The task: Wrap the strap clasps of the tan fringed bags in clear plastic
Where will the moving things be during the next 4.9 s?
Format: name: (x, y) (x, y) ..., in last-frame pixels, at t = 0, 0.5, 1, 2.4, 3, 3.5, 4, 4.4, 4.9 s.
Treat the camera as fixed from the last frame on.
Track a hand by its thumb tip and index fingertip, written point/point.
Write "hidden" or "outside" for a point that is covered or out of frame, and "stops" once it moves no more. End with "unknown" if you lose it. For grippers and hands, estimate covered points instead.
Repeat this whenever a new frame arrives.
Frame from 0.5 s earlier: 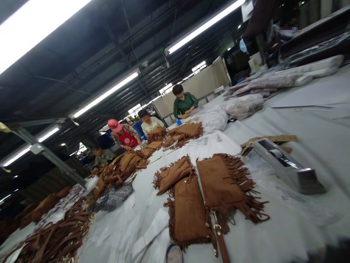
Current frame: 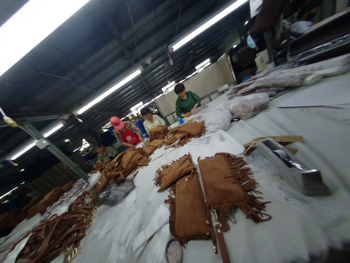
tan fringed bag with wrist strap: (223, 183) (220, 183) (211, 174) hidden hidden (210, 177) (209, 180) stops
long clear plastic sleeve: hidden hidden hidden (153, 224) (137, 214) (154, 227) outside outside outside

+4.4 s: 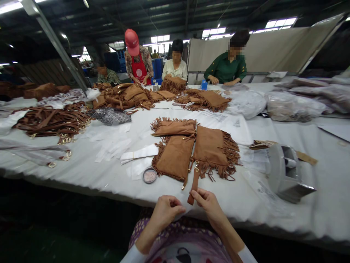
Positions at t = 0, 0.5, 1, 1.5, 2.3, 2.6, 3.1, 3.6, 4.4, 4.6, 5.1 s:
tan fringed bag with wrist strap: (211, 148) (210, 149) (212, 158) (214, 158) (217, 161) (218, 163) (217, 163) (217, 164) (216, 164) (217, 164) (220, 165)
long clear plastic sleeve: (183, 205) (186, 210) (185, 229) (184, 225) (189, 211) (194, 207) (196, 209) (195, 212) (198, 193) (198, 193) (194, 210)
left hand: (184, 208)/(182, 209) (188, 206)/(187, 206) (188, 223)/(183, 226) (194, 201)/(191, 207) (203, 189)/(201, 191) (203, 185)/(202, 178) (200, 177)/(200, 178) (199, 185)/(198, 192) (195, 190)/(199, 189) (196, 191)/(202, 190) (198, 190)/(199, 199)
right hand: (192, 190)/(193, 199) (190, 191)/(192, 202) (196, 187)/(192, 192) (198, 181)/(198, 184) (202, 176)/(204, 184) (203, 178)/(206, 185) (207, 179)/(202, 188) (200, 186)/(200, 193) (196, 188)/(199, 196) (198, 185)/(199, 193) (196, 184)/(198, 192)

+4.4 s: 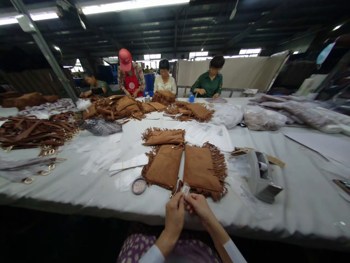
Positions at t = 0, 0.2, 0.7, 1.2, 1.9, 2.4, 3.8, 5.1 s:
long clear plastic sleeve: (185, 199) (185, 199) (181, 216) (184, 202) (185, 201) (184, 204) (182, 206) (183, 219)
piece of clear tape: hidden hidden hidden hidden (278, 198) (202, 204) (186, 197) hidden
left hand: (182, 196)/(186, 195) (183, 197)/(189, 196) (185, 196)/(186, 206) (187, 202)/(185, 210) (187, 203)/(185, 210) (186, 201)/(186, 208) (184, 199)/(184, 199) (188, 200)/(183, 203)
right hand: (183, 194)/(186, 202) (185, 191)/(186, 199) (183, 190)/(185, 198) (277, 185)/(276, 183) (279, 194)/(274, 197) (207, 199)/(206, 206) (186, 202)/(188, 208) (185, 189)/(187, 195)

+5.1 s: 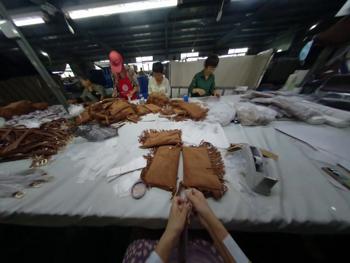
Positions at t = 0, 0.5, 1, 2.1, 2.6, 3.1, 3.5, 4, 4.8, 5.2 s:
tan fringed bag with wrist strap: (200, 169) (200, 170) (201, 171) (202, 170) (201, 171) (203, 172) (203, 173) (204, 177) (205, 185) (204, 184)
long clear plastic sleeve: (185, 219) (207, 227) (189, 199) (190, 194) (190, 194) (202, 198) (203, 198) (215, 209) (240, 230) (240, 230)
small clear plastic sleeve: hidden hidden hidden (117, 179) (142, 189) (176, 229) (180, 228) (182, 231) (182, 230) (185, 213)
left hand: (188, 200)/(184, 203) (179, 189)/(181, 192) (185, 200)/(189, 203) (121, 178)/(120, 179) (143, 182)/(142, 186) (182, 215)/(182, 217) (186, 216)/(186, 217) (190, 216)/(187, 221) (187, 215)/(187, 218) (189, 211)/(189, 210)
right hand: (185, 189)/(187, 194) (192, 190)/(194, 196) (181, 191)/(184, 201) (183, 195)/(186, 204) (183, 195)/(184, 203) (192, 198)/(188, 199) (188, 198)/(186, 205) (193, 197)/(189, 201) (191, 203)/(193, 214) (190, 205)/(190, 212)

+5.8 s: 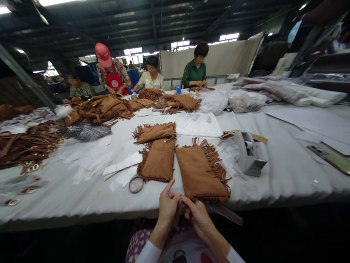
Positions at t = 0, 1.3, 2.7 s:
small clear plastic sleeve: (178, 213) (181, 200) (186, 202)
left hand: (181, 192)/(174, 180) (176, 206)/(182, 195) (185, 198)/(184, 206)

